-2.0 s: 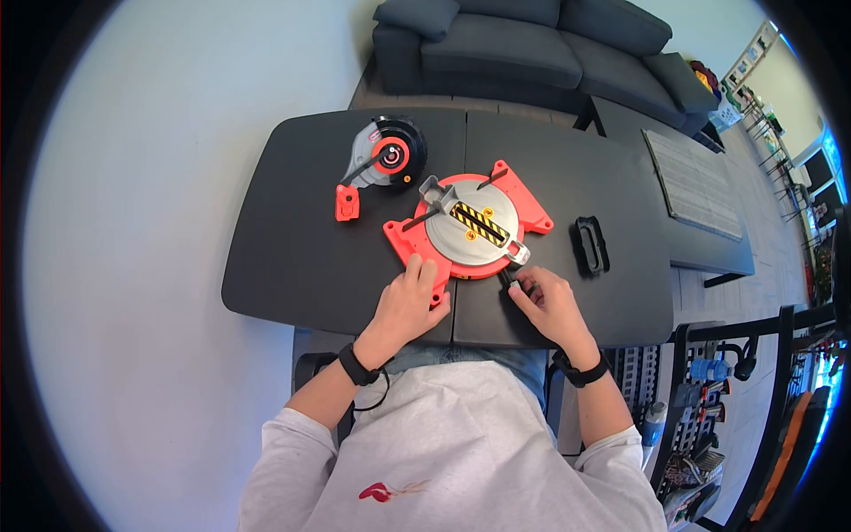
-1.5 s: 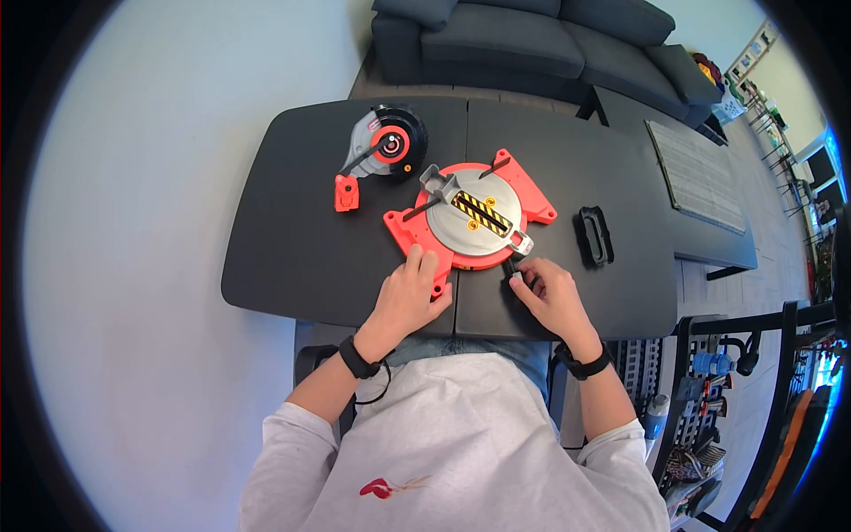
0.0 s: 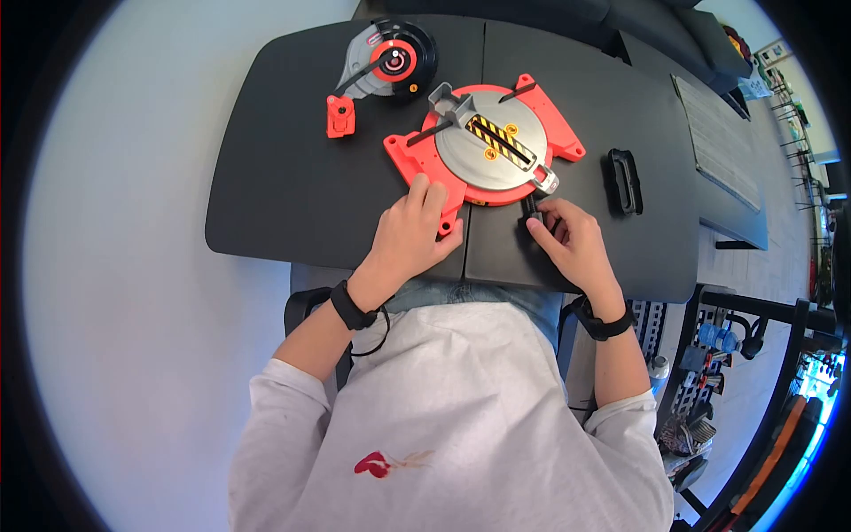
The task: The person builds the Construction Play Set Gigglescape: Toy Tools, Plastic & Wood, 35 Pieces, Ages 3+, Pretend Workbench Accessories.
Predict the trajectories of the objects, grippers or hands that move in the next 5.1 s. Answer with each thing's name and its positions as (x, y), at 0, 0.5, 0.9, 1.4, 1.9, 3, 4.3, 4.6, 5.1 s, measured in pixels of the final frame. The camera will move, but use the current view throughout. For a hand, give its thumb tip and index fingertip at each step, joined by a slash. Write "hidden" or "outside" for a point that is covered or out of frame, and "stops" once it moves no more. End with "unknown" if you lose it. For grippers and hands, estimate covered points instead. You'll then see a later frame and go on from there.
left hand: (455, 222)/(436, 201) (456, 223)/(436, 202) (454, 224)/(436, 202) (455, 224)/(436, 201) (455, 226)/(436, 201) (454, 225)/(438, 199) (347, 92)/(329, 76) (356, 85)/(342, 62) (368, 64)/(367, 64)
right hand: (531, 224)/(541, 213) (529, 223)/(540, 212) (531, 224)/(541, 211) (531, 227)/(547, 208) (536, 224)/(556, 212) (546, 227)/(556, 206) (538, 233)/(551, 213) (540, 238)/(551, 220) (542, 239)/(552, 219)

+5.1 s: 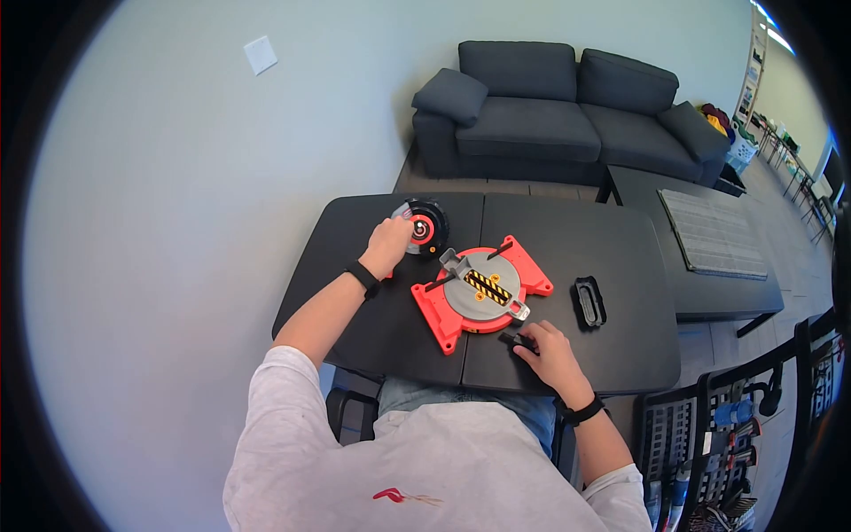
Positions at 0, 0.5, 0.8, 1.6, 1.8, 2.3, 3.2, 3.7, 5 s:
black toy screw knob: (516, 340) (517, 340) (514, 340) (514, 340) (515, 339) (516, 341) (515, 338) (516, 337) (542, 326)
toy miter saw blade head: (418, 230) (419, 195) (453, 191) (479, 228) (488, 233) (486, 235) (390, 220) (398, 237) (409, 240)
left hand: (402, 234)/(402, 234) (395, 217)/(393, 207) (430, 211)/(422, 203) (451, 238)/(449, 229) (454, 245)/(456, 233) (454, 244)/(457, 233) (372, 236)/(366, 228) (378, 250)/(378, 239) (451, 338)/(435, 278)
right hand: (517, 351)/(524, 336) (517, 350)/(523, 335) (515, 350)/(522, 335) (515, 350)/(522, 335) (515, 349)/(520, 335) (516, 351)/(522, 337) (516, 348)/(523, 334) (518, 346)/(525, 332) (539, 335)/(546, 323)

